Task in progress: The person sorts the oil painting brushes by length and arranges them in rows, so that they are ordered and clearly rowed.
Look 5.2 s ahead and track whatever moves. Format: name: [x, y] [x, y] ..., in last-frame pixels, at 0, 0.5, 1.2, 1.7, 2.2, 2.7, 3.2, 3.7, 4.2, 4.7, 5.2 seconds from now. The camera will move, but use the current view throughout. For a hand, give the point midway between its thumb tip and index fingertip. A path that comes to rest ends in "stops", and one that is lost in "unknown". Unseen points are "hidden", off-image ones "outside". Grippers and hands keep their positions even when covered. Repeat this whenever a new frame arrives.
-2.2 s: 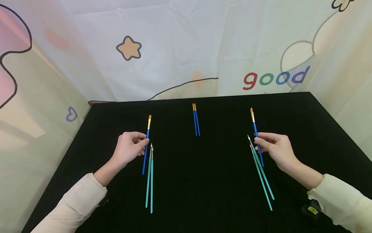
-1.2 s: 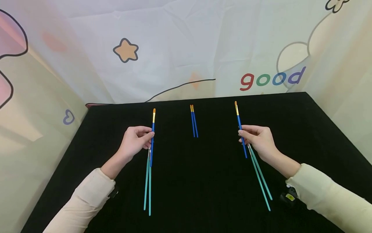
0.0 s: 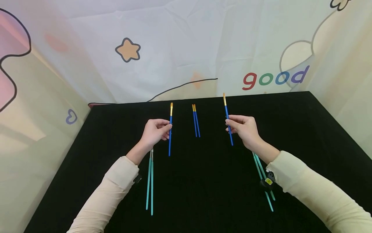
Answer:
short blue paintbrush: [170, 129] [174, 126] [177, 121] [181, 117] [182, 115] [183, 114] [182, 114] [186, 117] [188, 119] stops
short blue paintbrush: [228, 119] [223, 116] [218, 112] [214, 110] [211, 109] [208, 109] [205, 113] [205, 115] [204, 117] [203, 119] [202, 120]
left hand: [175, 124] [178, 121] [181, 117] [184, 113] [185, 111] [186, 111] [185, 111] [188, 114] [190, 117] stops
right hand: [225, 118] [221, 116] [217, 111] [212, 109] [210, 109] [207, 109] [206, 112] [205, 115] [204, 117] stops

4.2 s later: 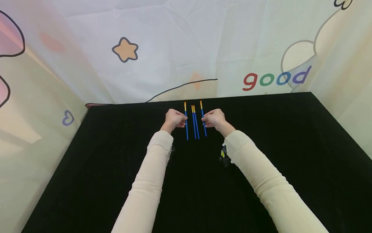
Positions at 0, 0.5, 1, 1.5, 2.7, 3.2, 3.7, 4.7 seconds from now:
left hand: [189, 118] [189, 119] [189, 119] [189, 115] [181, 113] [180, 115] [180, 117] [177, 125]
right hand: [204, 118] [203, 119] [203, 120] [204, 117] [210, 112] [214, 113] [217, 115] [220, 120]

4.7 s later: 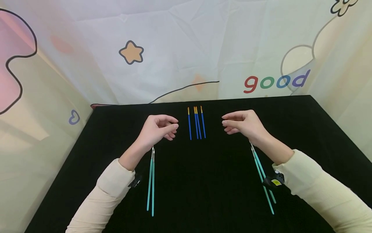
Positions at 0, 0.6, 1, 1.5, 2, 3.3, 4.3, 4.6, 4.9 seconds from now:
left hand: [180, 124] [176, 131] [173, 136] [170, 143] [167, 149] [155, 156] [152, 160] stops
right hand: [222, 119] [227, 126] [232, 130] [239, 135] [244, 139] [250, 147] [255, 152] [258, 154] [257, 156]

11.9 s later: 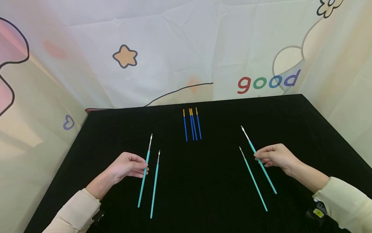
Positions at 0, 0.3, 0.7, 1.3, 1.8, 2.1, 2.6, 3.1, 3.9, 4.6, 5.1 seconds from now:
long teal paintbrush: [145, 170] [146, 170] [147, 168] [152, 168] [158, 167] [163, 168] [174, 172] [180, 175] [188, 176] [191, 176] [192, 177]
long teal paintbrush: [259, 160] [257, 160] [254, 160] [250, 159] [243, 159] [237, 159] [226, 164] [215, 169] [208, 174] stops
left hand: [153, 162] [154, 162] [154, 159] [159, 159] [165, 158] [169, 159] [179, 162] [184, 164] [191, 164] [194, 166] [195, 166]
right hand: [252, 152] [250, 152] [248, 152] [244, 151] [238, 150] [233, 151] [222, 155] [212, 160] [207, 165] [206, 167] [205, 167]

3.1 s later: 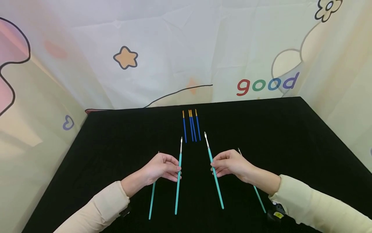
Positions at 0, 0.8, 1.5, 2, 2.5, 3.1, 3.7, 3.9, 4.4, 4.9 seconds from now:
long teal paintbrush: [179, 175] [187, 176] [190, 177] [191, 178] [192, 179] stops
long teal paintbrush: [214, 170] [207, 175] [206, 177] [205, 177] [203, 179] [203, 179] [199, 179] stops
left hand: [183, 165] [190, 165] [193, 167] [194, 167] [195, 169] [195, 170] [195, 170] [194, 170] [191, 166] [188, 164]
right hand: [211, 161] [206, 166] [205, 168] [204, 168] [202, 169] [202, 170] [203, 169] [205, 168] [205, 166] [208, 164]

